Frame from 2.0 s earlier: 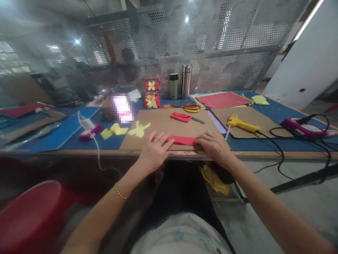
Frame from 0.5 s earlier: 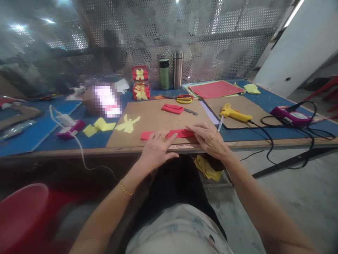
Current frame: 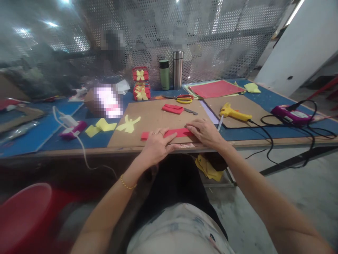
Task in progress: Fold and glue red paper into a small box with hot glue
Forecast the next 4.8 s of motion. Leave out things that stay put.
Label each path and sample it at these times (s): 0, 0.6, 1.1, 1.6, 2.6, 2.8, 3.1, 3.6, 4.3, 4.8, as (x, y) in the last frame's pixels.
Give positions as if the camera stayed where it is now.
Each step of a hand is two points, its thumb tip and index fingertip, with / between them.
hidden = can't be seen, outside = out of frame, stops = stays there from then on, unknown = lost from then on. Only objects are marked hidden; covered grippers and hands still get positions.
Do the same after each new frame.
left hand: (178, 146)/(175, 135) (175, 128)/(172, 132) (175, 129)/(168, 132) (175, 131)/(168, 133) (163, 133)/(158, 135) (158, 135)/(155, 136) (156, 135)/(152, 137) (151, 138)/(145, 140) stops
right hand: (187, 128)/(184, 129) (183, 128)/(187, 130) (182, 126)/(188, 131) (181, 127)/(186, 130) (180, 128)/(186, 133) (181, 129)/(188, 134) stops

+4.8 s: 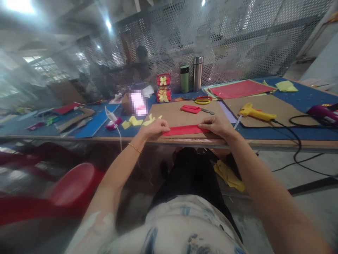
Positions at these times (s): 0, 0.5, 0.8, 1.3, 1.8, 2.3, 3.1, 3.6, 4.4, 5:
long red paper strip: (183, 130) (183, 130) (183, 130) (184, 130) (185, 131) (185, 131) (191, 130) (182, 131) (181, 132) (184, 132)
left hand: (169, 131)/(165, 131) (168, 133)/(165, 131) (166, 132)/(165, 131) (171, 130)/(173, 130) (172, 131)/(182, 128) (178, 132)/(186, 129) (177, 131)/(188, 127) (162, 133)/(175, 128) (181, 145)/(177, 130) (173, 145)/(171, 132)
right hand: (195, 125)/(203, 131) (198, 126)/(201, 130) (200, 125)/(201, 129) (200, 125)/(199, 124) (200, 126)/(199, 124) (190, 129)/(189, 129) (200, 133)/(201, 123) (185, 140)/(187, 129) (182, 144)/(184, 130) (195, 144)/(200, 134)

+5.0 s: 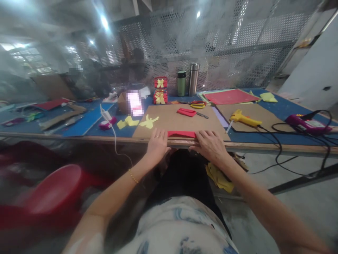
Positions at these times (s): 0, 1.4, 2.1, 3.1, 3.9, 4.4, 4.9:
flat metal knife blade: (202, 115) (202, 118) (222, 132) (212, 139) (209, 141) stops
left hand: (169, 147)/(167, 134) (187, 131)/(185, 127) (184, 131)/(186, 130) (185, 133)/(196, 130) (185, 133)/(196, 130) (186, 133)/(196, 131) (190, 131)/(197, 130)
right hand: (191, 146)/(196, 137) (206, 123)/(208, 123) (226, 142)/(229, 147) (217, 142)/(208, 139) (212, 141)/(205, 139) (211, 142)/(205, 141) (209, 142)/(203, 140)

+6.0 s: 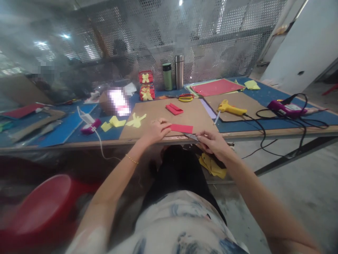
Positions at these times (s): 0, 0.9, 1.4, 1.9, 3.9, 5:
long red paper strip: (173, 127) (177, 129) (177, 131) (178, 131) stops
left hand: (171, 129)/(171, 125) (177, 132)/(177, 127) (175, 130)/(183, 130) (176, 130)/(183, 129) (174, 131)/(184, 127) (169, 134)/(175, 131)
right hand: (193, 137)/(196, 138) (197, 135)/(195, 136) (200, 137)/(196, 137) (201, 138)/(197, 138) (192, 138)/(190, 139) (191, 137)/(188, 139)

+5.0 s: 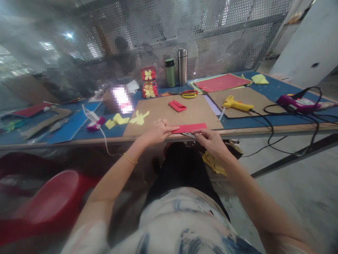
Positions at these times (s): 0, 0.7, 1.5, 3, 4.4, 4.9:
flat metal knife blade: (191, 135) (191, 136) (188, 134) (182, 136) (175, 137) (174, 138)
left hand: (172, 131)/(178, 128) (170, 128)/(179, 128) (168, 128)/(180, 128) (161, 131)/(172, 128) stops
right hand: (194, 134)/(191, 136) (196, 137)/(193, 138) (190, 135)/(188, 136) (185, 136)/(183, 136) (181, 138)/(178, 139) (178, 138)/(176, 139)

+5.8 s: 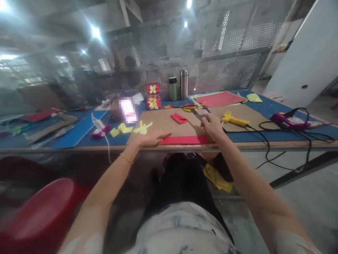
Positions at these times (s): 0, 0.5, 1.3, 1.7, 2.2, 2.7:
long red paper strip: (186, 140) (184, 140) (188, 140) (179, 132) (169, 128) (175, 124)
flat metal knife blade: (198, 115) (190, 116) (189, 115) (190, 116) hidden hidden
left hand: (161, 139)/(171, 134) (163, 140)/(170, 137) (171, 142)/(173, 140) (161, 134)/(161, 137) (160, 130)/(158, 134) (162, 131)/(161, 133)
right hand: (202, 117)/(198, 118) (196, 116)/(198, 115) (193, 114)/(191, 116) (191, 117)/(190, 122) (181, 118)/(183, 123) (184, 121)/(187, 123)

